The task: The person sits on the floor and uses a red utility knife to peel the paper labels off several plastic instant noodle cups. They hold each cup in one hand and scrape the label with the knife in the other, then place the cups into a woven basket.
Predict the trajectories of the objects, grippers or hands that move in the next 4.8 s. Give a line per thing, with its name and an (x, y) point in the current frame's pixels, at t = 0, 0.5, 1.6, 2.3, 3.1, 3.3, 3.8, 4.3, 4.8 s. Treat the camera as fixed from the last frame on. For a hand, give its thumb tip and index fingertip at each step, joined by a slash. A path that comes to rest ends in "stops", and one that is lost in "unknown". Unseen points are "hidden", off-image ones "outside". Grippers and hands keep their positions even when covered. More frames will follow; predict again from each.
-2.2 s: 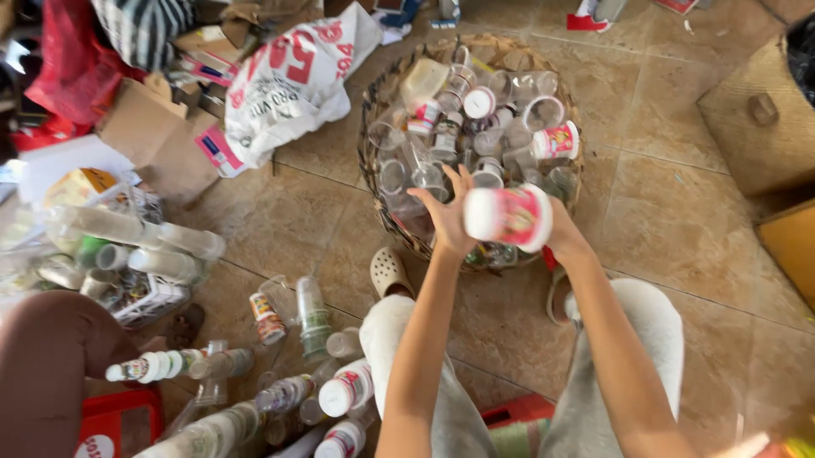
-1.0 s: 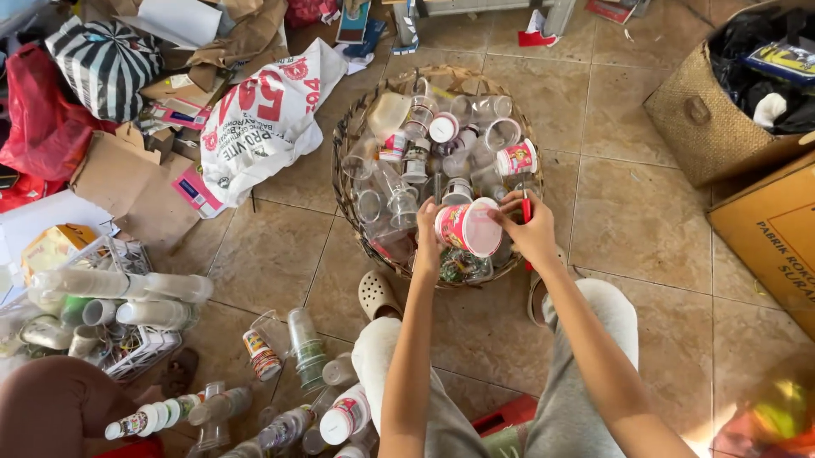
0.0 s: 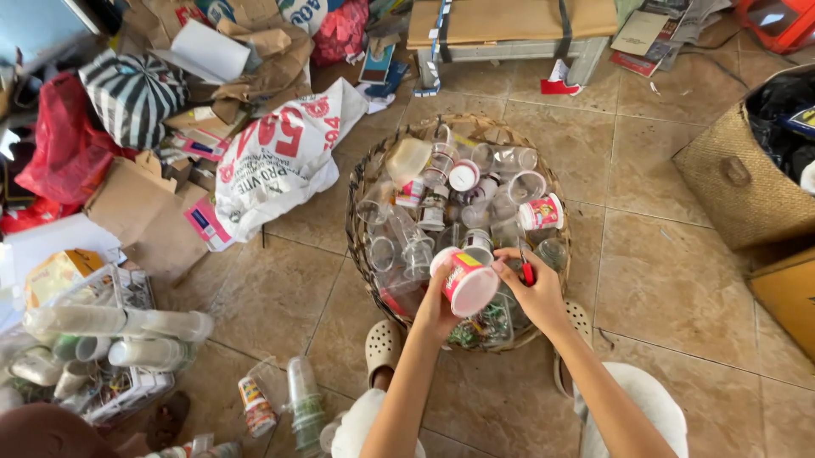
pink and white plastic cup: (465, 281) (467, 260) (471, 267) (462, 264) (461, 261) (458, 269) (453, 264) (460, 268) (465, 267)
red utility knife: (527, 270) (512, 264) (511, 273) hidden hidden hidden hidden hidden hidden
left hand: (443, 255)/(463, 266) (454, 259)/(450, 275) (471, 252)/(468, 264) (444, 257)/(478, 259) (448, 258)/(469, 269) (441, 263)/(469, 263) (434, 266)/(468, 260) (451, 265)/(479, 262) (459, 266)/(480, 265)
right hand: (495, 263)/(496, 258) (483, 263)/(485, 260) (477, 271)/(486, 264) (463, 297)/(453, 282) (462, 287)/(453, 271) (467, 277)/(459, 260) (457, 288)/(446, 276) (466, 281)/(456, 263) (472, 274)/(465, 254)

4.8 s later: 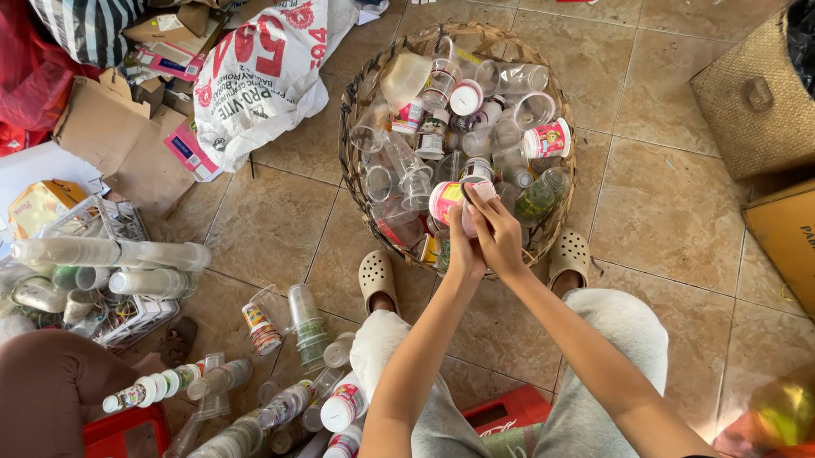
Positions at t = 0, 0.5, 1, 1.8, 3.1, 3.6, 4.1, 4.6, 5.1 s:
pink and white plastic cup: (461, 204) (458, 199) (458, 199) (422, 186) (395, 173) (424, 182) (450, 198) stops
red utility knife: hidden hidden hidden hidden (506, 213) (480, 206) (489, 216) hidden hidden
left hand: (455, 202)/(477, 201) (459, 196)/(471, 198) (465, 196)/(465, 197) (411, 184)/(431, 178) (380, 169)/(397, 170) (400, 177)/(425, 176) (444, 196)/(463, 196) (438, 198)/(459, 194) (446, 197)/(461, 195)
right hand: (469, 209)/(462, 188) (465, 211)/(459, 188) (468, 207)/(463, 185) (467, 209)/(459, 185) (490, 216)/(500, 218) (467, 209)/(474, 172) (466, 207)/(463, 201) (459, 217)/(458, 212) (466, 205)/(461, 201)

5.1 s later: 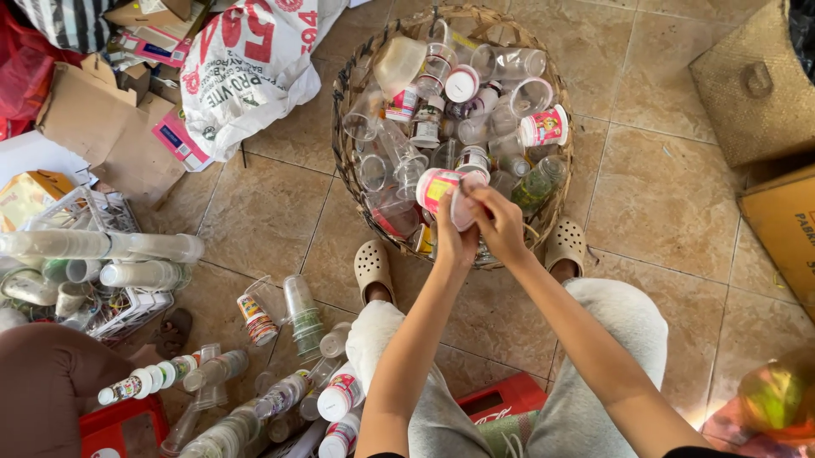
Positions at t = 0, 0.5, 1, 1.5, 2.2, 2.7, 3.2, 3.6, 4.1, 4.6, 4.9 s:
pink and white plastic cup: (448, 195) (451, 196) (454, 197) (449, 199) (452, 193) (456, 192) (462, 197) (385, 180) stops
left hand: (445, 189)/(460, 187) (444, 189)/(467, 189) (447, 186)/(464, 187) (450, 182)/(458, 186) (465, 187)/(459, 195) (442, 185)/(462, 182) (457, 186)/(468, 185) (373, 168)/(385, 168) (365, 163)/(379, 164) (359, 163)/(375, 163) (358, 164)/(376, 164)
right hand: (466, 196)/(460, 192) (464, 198)/(459, 192) (462, 197)/(456, 188) (467, 189)/(464, 187) (463, 193)/(459, 186) (470, 206)/(466, 200) (488, 181)/(481, 176) (503, 176)/(489, 183) (501, 184)/(482, 195) (486, 226)/(482, 226) (487, 235)/(488, 228)

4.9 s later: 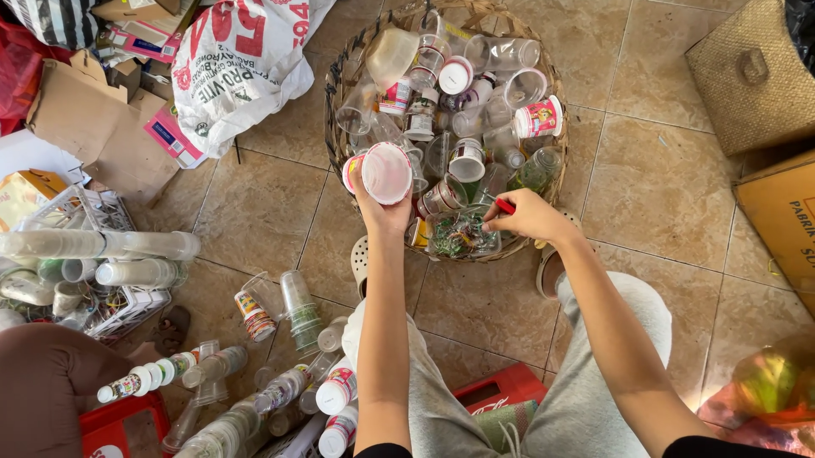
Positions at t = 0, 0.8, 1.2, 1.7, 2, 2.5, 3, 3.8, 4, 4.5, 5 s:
pink and white plastic cup: (379, 173) (438, 172) (445, 174) (444, 176) (449, 175) (446, 176) (430, 173) (430, 179) (432, 177) (451, 204) (434, 196)
red utility knife: (511, 210) (511, 188) (511, 189) (514, 191) (514, 190) (513, 191) (506, 187) (526, 198) (525, 196) (597, 135) (520, 206)
left hand: (354, 159)/(373, 158) (410, 163)/(436, 165) (424, 165)/(444, 169) (424, 166)/(442, 173) (432, 167)/(446, 173) (427, 168)/(443, 174) (402, 162)/(428, 166) (400, 163)/(429, 167) (404, 162)/(432, 168) (432, 182)/(451, 192) (411, 175)/(432, 183)
right hand: (487, 229)/(488, 222) (477, 185)/(481, 176) (482, 183)/(486, 183) (488, 191)/(489, 187) (489, 189)/(492, 187) (487, 191)/(490, 191) (472, 194)/(483, 171) (489, 203)/(476, 194) (487, 200)/(477, 192) (574, 122)/(571, 111) (483, 218)/(473, 210)

